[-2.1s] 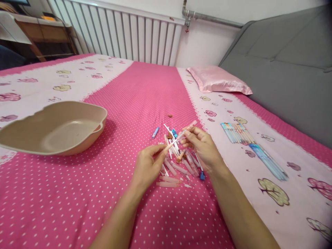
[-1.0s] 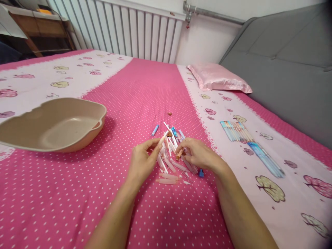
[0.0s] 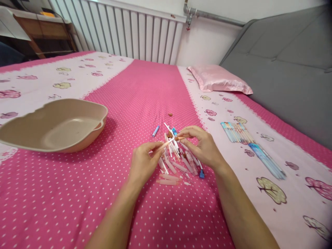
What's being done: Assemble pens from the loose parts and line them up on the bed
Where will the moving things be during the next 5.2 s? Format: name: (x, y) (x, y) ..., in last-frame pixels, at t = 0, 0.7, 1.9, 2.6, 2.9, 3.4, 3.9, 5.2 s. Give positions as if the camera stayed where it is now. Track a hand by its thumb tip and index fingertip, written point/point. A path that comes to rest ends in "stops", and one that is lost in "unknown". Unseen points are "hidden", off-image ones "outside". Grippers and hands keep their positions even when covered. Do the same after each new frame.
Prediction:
peach pen barrel with white refill: (163, 146) (164, 148) (165, 148) (165, 148) (165, 147) (163, 147) (158, 141) (165, 144)
orange pen tube: (180, 138) (179, 141) (178, 144) (178, 144) (180, 144) (183, 142) (180, 146) (180, 147)
left hand: (164, 149)/(165, 145) (164, 150)/(166, 146) (165, 150)/(168, 147) (166, 149)/(170, 147) (167, 149)/(171, 146) (163, 148)/(166, 145) (159, 143)/(161, 141) (165, 146)/(167, 143)
right hand: (181, 139)/(176, 137) (180, 141)/(175, 141) (177, 145)/(173, 144) (178, 145)/(173, 144) (178, 144)/(174, 144) (184, 142)/(179, 141) (182, 145)/(183, 140) (189, 131)/(191, 126)

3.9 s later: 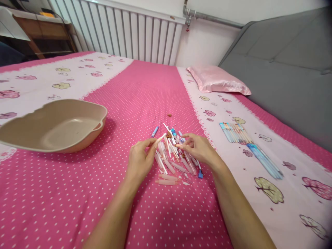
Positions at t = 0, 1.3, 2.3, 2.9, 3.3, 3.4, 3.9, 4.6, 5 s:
peach pen barrel with white refill: (157, 142) (164, 145) (164, 146) (164, 146) (164, 145) (164, 145) (159, 143) (159, 144) (161, 144)
pale pink pen tube: hidden (191, 131) (184, 135) (185, 136) (191, 132) (195, 131) (186, 144) hidden hidden
frosted pink pen tube: hidden hidden hidden hidden hidden hidden hidden (192, 149) (183, 140)
left hand: (159, 143)/(160, 141) (164, 147)/(166, 143) (165, 149)/(168, 145) (164, 148)/(167, 145) (163, 148)/(166, 145) (162, 147)/(166, 146) (160, 145)/(161, 143) stops
right hand: (181, 145)/(182, 140) (188, 131)/(190, 126) (179, 136)/(183, 132) (179, 139)/(181, 136) (185, 136)/(187, 129) (190, 133)/(192, 126) (179, 144)/(183, 143) (189, 152)/(188, 150) (181, 143)/(174, 140)

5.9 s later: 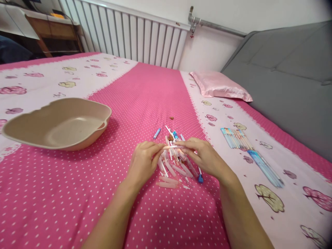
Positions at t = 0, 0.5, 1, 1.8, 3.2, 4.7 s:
peach pen barrel with white refill: (165, 148) (166, 149) (166, 151) (159, 146) (151, 141) (158, 145)
frosted pink pen tube: (177, 147) (177, 147) (176, 150) (190, 150) hidden hidden
left hand: (164, 150)/(167, 147) (164, 151)/(167, 149) (165, 152)/(170, 150) (160, 147)/(162, 146) (152, 143)/(152, 142) (160, 148)/(160, 146)
right hand: (183, 149)/(173, 144) (176, 148)/(176, 148) (176, 151)/(175, 152) (189, 149)/(191, 152) (165, 164)/(164, 156) (176, 149)/(177, 147)

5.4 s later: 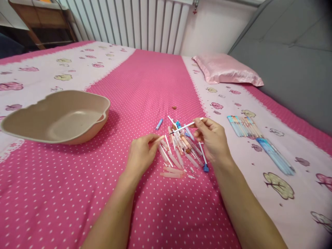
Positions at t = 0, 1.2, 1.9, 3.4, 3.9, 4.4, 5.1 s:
peach pen barrel with white refill: (158, 140) (149, 145) stops
white pen refill: (186, 126) (191, 125) (190, 126) (184, 129) (184, 129) (169, 130) (167, 128)
translucent pink pen front barrel: hidden (176, 159) (170, 139) (163, 143) (164, 144) (164, 139) (162, 137)
left hand: (162, 139)/(161, 141) (168, 159)/(174, 159) (169, 144)/(166, 141) (166, 143)/(167, 140) (170, 144)/(170, 141) (168, 142)/(167, 138) (166, 140)/(164, 138)
right hand: (194, 119)/(194, 123) (201, 114)/(201, 123) (198, 116)/(198, 124) (193, 119)/(194, 125) (186, 124)/(185, 127) (185, 130)/(184, 125) (176, 142)/(176, 141)

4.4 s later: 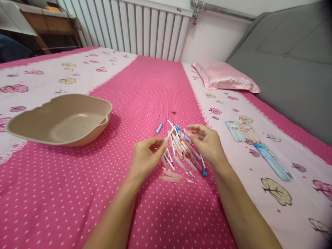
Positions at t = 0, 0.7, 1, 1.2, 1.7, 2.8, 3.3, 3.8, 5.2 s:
white pen refill: (170, 134) (168, 133) (168, 132) (168, 132) (172, 137) (175, 140) (177, 141) (178, 139) (177, 137)
translucent pink pen front barrel: (164, 142) (163, 141) (163, 140) (163, 141) (166, 144) (171, 146) (172, 148) (174, 146) (173, 145)
translucent pink pen rear barrel: hidden hidden hidden (179, 153) (193, 124) (185, 127) (187, 129) (187, 127) (183, 125)
left hand: (168, 146)/(168, 142) (166, 144)/(165, 142) (166, 144)/(165, 142) (165, 144)/(165, 142) (168, 146)/(169, 145) (174, 149)/(175, 150) (176, 153)/(173, 150) (175, 151)/(176, 154) (178, 151)/(177, 150)
right hand: (185, 134)/(184, 130) (175, 146)/(176, 145) (176, 153)/(179, 151) (178, 152)/(179, 153) (186, 128)/(187, 126) (177, 137)/(177, 133) (175, 139)/(180, 140) (179, 138)/(175, 127) (178, 138)/(175, 123)

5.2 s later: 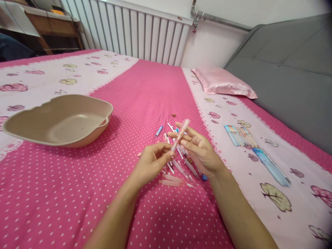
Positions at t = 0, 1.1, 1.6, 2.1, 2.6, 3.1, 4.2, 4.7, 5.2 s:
white pen refill: (178, 140) (178, 141) (178, 140) (177, 140) (178, 141) (177, 143) (162, 134) (232, 151) hidden
translucent pink pen front barrel: (174, 147) (175, 148) (174, 147) (174, 148) (175, 150) (174, 153) (166, 141) (235, 156) hidden
translucent pink pen rear barrel: (184, 128) (184, 129) (183, 128) (182, 128) (181, 130) (179, 134) (154, 121) (230, 146) hidden
left hand: (178, 153)/(178, 153) (178, 153)/(179, 154) (177, 152)/(180, 153) (178, 153)/(179, 159) (177, 155)/(177, 160) (182, 162)/(174, 164) (172, 142)/(168, 141) (163, 141)/(158, 139) (120, 216)/(122, 193)
right hand: (179, 140)/(176, 125) (177, 144)/(178, 128) (175, 144)/(175, 131) (177, 142)/(173, 128) (175, 146)/(174, 134) (172, 154)/(173, 140) (166, 152)/(166, 147) (234, 155)/(232, 153) (275, 170)/(275, 171)

